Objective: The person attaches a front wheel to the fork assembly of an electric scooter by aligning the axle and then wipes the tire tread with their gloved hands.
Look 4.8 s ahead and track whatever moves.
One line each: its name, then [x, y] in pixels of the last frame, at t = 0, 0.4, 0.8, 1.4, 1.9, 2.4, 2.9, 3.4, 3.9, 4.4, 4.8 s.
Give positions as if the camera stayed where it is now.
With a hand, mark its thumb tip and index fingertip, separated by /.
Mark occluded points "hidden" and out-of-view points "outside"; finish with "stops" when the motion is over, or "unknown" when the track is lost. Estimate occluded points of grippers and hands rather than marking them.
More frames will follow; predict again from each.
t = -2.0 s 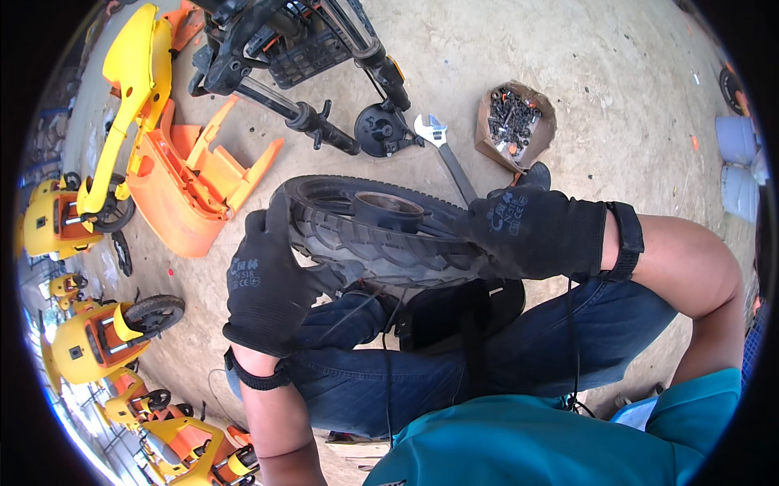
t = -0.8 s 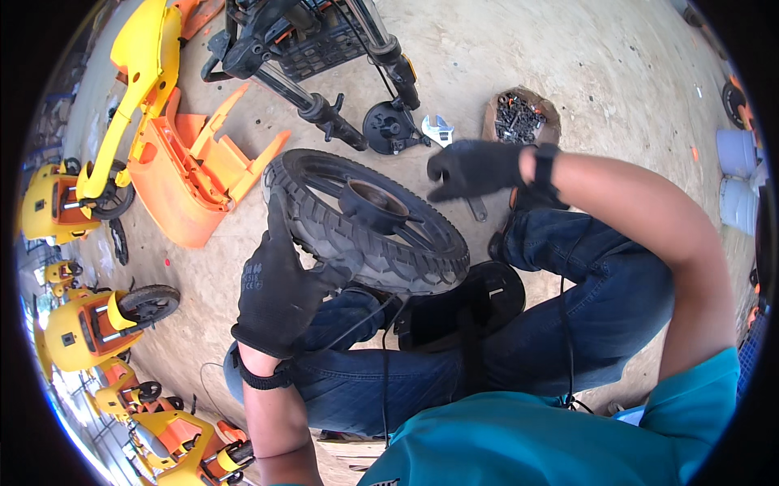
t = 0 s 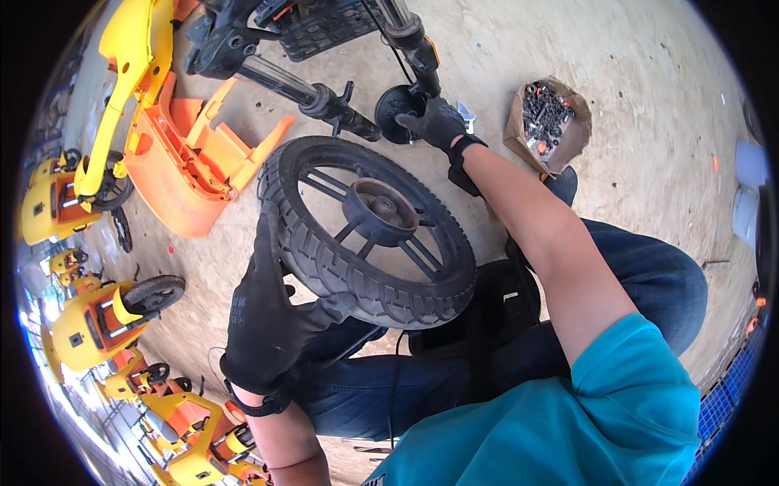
black spoked wheel with tire: [369, 231] [368, 230] [365, 235] [366, 235] [366, 234] [370, 232] [370, 232] [371, 233] [370, 240] [370, 243] [364, 247]
round black drum brake plate: [402, 115] [403, 114] [411, 123] [419, 125] [422, 121] [427, 115] [430, 113] [431, 111] [432, 110] [432, 117] [432, 117]
right hand: [401, 121]/[424, 109] [398, 123]/[420, 104] [410, 128]/[422, 107] [424, 120]/[414, 118] [430, 115]/[417, 113] [430, 114]/[421, 110] [429, 115]/[428, 100] [429, 115]/[431, 95] [443, 99]/[456, 88] [421, 149]/[430, 153] [399, 248]/[403, 234]

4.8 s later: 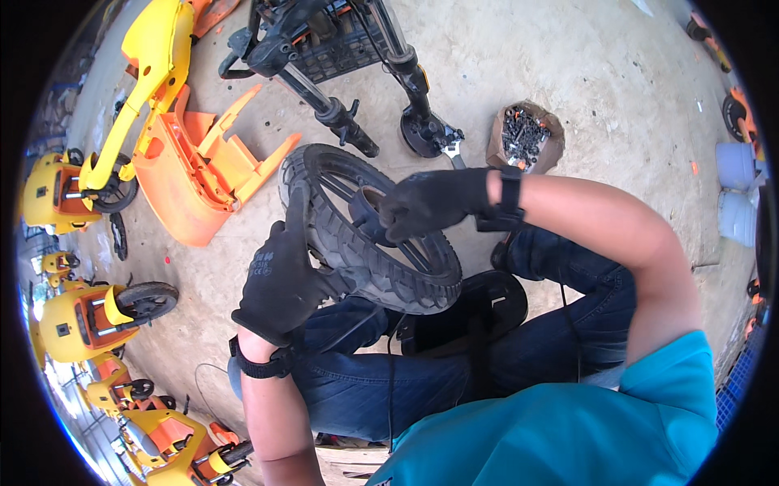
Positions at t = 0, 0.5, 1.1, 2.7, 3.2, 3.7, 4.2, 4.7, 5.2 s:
black spoked wheel with tire: [368, 230] [370, 226] [377, 223] [382, 226] [394, 235] [393, 233] stops
left hand: [351, 274]/[307, 186] [370, 265]/[323, 175] [373, 268]/[326, 176] [387, 276]/[342, 190] [388, 264]/[342, 203] [387, 263]/[349, 197] [384, 247]/[361, 191] [379, 249]/[365, 194] [376, 248]/[359, 190]
right hand: [396, 239]/[400, 231] [412, 316]/[394, 216] [418, 271]/[400, 221] [461, 324]/[440, 257] [456, 304]/[437, 266] [453, 300]/[435, 258] [455, 289]/[444, 242] stops

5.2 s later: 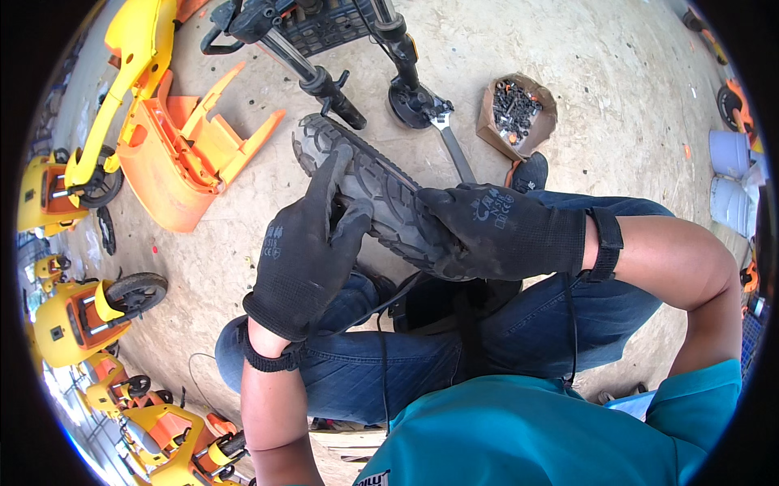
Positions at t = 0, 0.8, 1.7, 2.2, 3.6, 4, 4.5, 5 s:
right hand: [447, 262]/[429, 210] [448, 265]/[429, 211] [447, 262]/[428, 208] [448, 264]/[428, 203] [449, 269]/[436, 191] stops

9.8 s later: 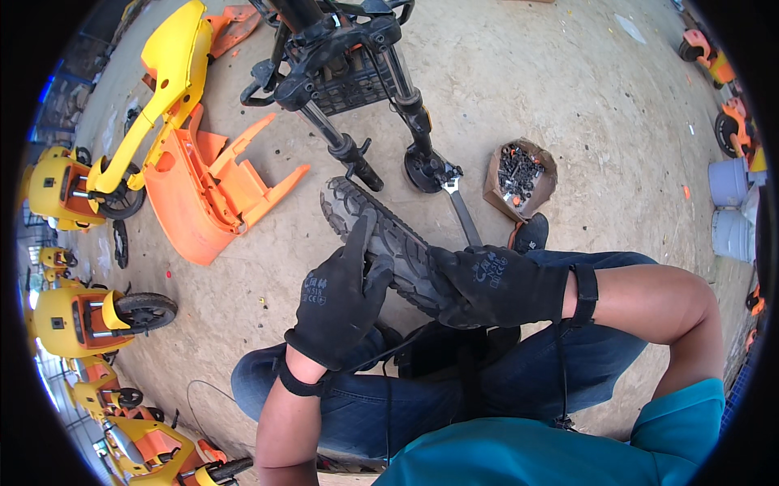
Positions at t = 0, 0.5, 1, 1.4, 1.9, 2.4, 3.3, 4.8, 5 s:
right hand: [449, 313]/[441, 259] [451, 311]/[440, 257] [449, 315]/[439, 264] [447, 317]/[442, 269] [452, 295]/[440, 225] [451, 285]/[451, 240] [456, 310]/[443, 251] [451, 306]/[438, 241] [451, 308]/[439, 242]

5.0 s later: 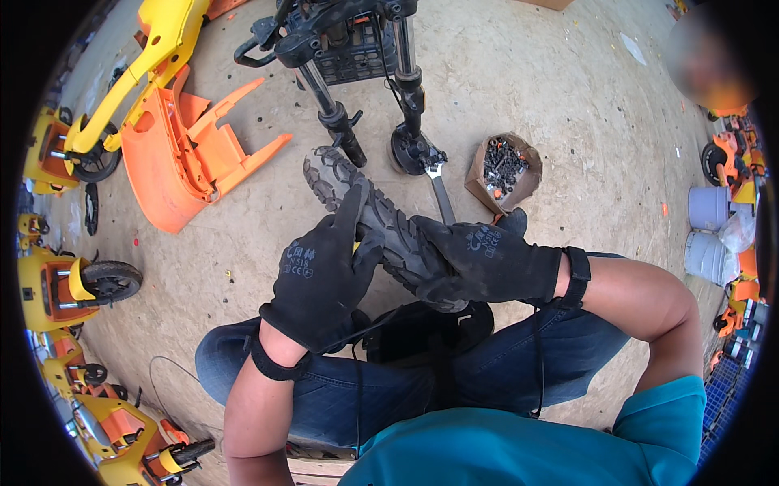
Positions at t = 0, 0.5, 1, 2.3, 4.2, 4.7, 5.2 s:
black spoked wheel with tire: [386, 228] [385, 228] [385, 228] [384, 228] [384, 231] [356, 223] [355, 220]
left hand: [371, 247]/[360, 186] [370, 246]/[361, 185] [371, 244]/[361, 185] [370, 245]/[361, 186] [383, 245]/[364, 185] [392, 241]/[364, 191] [392, 242]/[363, 192]
right hand: [432, 291]/[424, 222] [429, 296]/[426, 220] [429, 295]/[424, 220] [433, 289]/[425, 225] [435, 191]/[446, 164] [407, 176]/[429, 134] [413, 173]/[424, 139]

